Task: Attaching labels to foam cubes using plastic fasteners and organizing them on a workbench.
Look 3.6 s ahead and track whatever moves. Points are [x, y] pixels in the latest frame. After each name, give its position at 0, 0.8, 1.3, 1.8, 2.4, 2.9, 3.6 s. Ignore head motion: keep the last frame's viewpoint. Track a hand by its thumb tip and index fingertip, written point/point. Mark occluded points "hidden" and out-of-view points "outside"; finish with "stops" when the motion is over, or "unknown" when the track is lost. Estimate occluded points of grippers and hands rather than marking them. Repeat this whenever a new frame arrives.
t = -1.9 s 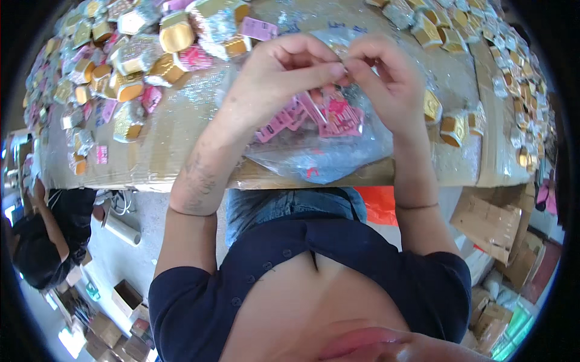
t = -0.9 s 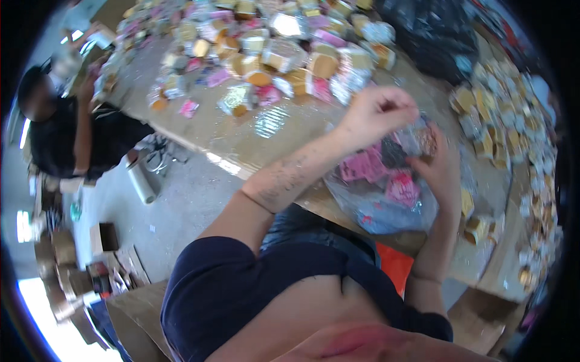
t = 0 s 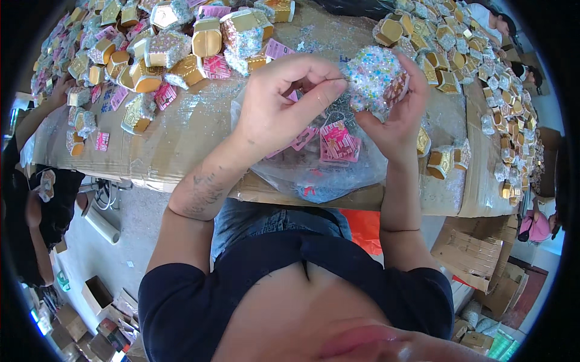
glittery gingerbread house ornament: [376, 81] [371, 80] [355, 87] hidden hidden hidden hidden
heap of gold house ornaments with pink tags: [163, 47] [163, 47] [163, 47] [163, 47] [152, 42] [139, 43] [140, 42]
left hand: [337, 90]/[335, 85] [330, 92]/[330, 82] [340, 103]/[340, 42] [220, 32]/[198, 7] [240, 43]/[235, 30] [181, 49]/[182, 36] [126, 101]/[115, 81]
right hand: [357, 107]/[400, 56] [367, 102]/[378, 59] [354, 115]/[359, 59] [348, 105]/[352, 67] [343, 113]/[340, 94] stops

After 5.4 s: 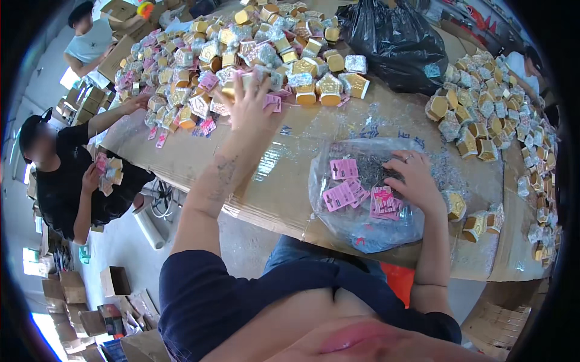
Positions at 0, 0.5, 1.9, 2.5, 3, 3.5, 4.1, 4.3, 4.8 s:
heap of gold house ornaments with pink tags: [231, 56] [236, 48] [230, 52] [182, 85] [185, 104] [181, 91] [178, 86] [175, 79] [185, 69]
left hand: [281, 111]/[269, 79] [265, 79]/[261, 58] [310, 80]/[310, 69] [236, 93]/[242, 82] [193, 141]/[152, 145] [159, 119]/[148, 110] [220, 113]/[223, 97] [204, 109]/[210, 96] [212, 90]/[206, 80]

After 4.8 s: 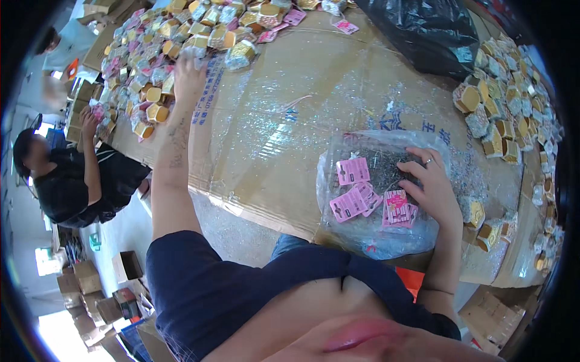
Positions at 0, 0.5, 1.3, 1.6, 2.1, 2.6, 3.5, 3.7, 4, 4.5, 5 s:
black plastic bag: [421, 34] [421, 34] [421, 34] [421, 34] [421, 34] [440, 29] [430, 44] stops
heap of gold house ornaments with pink tags: [165, 52] [176, 33] [188, 24] [190, 23] [190, 23] [190, 23] [242, 2] [231, 10] [217, 11] [195, 17] [250, 5]
left hand: [201, 68]/[194, 58] [226, 51]/[214, 33] [250, 29]/[242, 14] [318, 27]/[316, 16] [354, 7]/[343, 11] outside [340, 17]/[337, 4] [315, 26]/[315, 13] [282, 41]/[282, 31] [224, 49]/[215, 38] [349, 4]/outside

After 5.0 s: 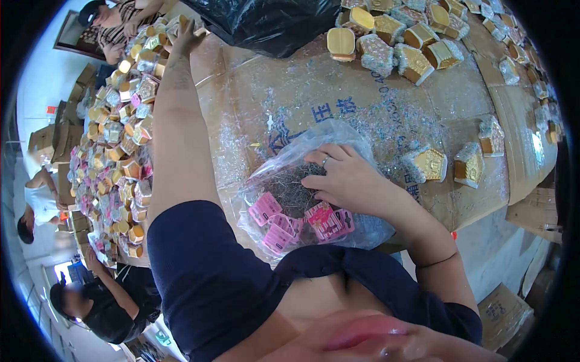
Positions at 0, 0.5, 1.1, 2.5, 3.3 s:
heap of gold house ornaments with pink tags: [118, 136] [111, 165] [110, 226] [123, 218] [126, 203]
left hand: [207, 34]/[196, 19] [206, 83]/[186, 64] [172, 112]/[158, 104] [140, 228]/[135, 258] [113, 234]/[121, 227]
right hand: [323, 197]/[311, 184] [323, 195]/[313, 185] [325, 193]/[310, 180] [327, 191]/[312, 177] [344, 186]/[327, 170]

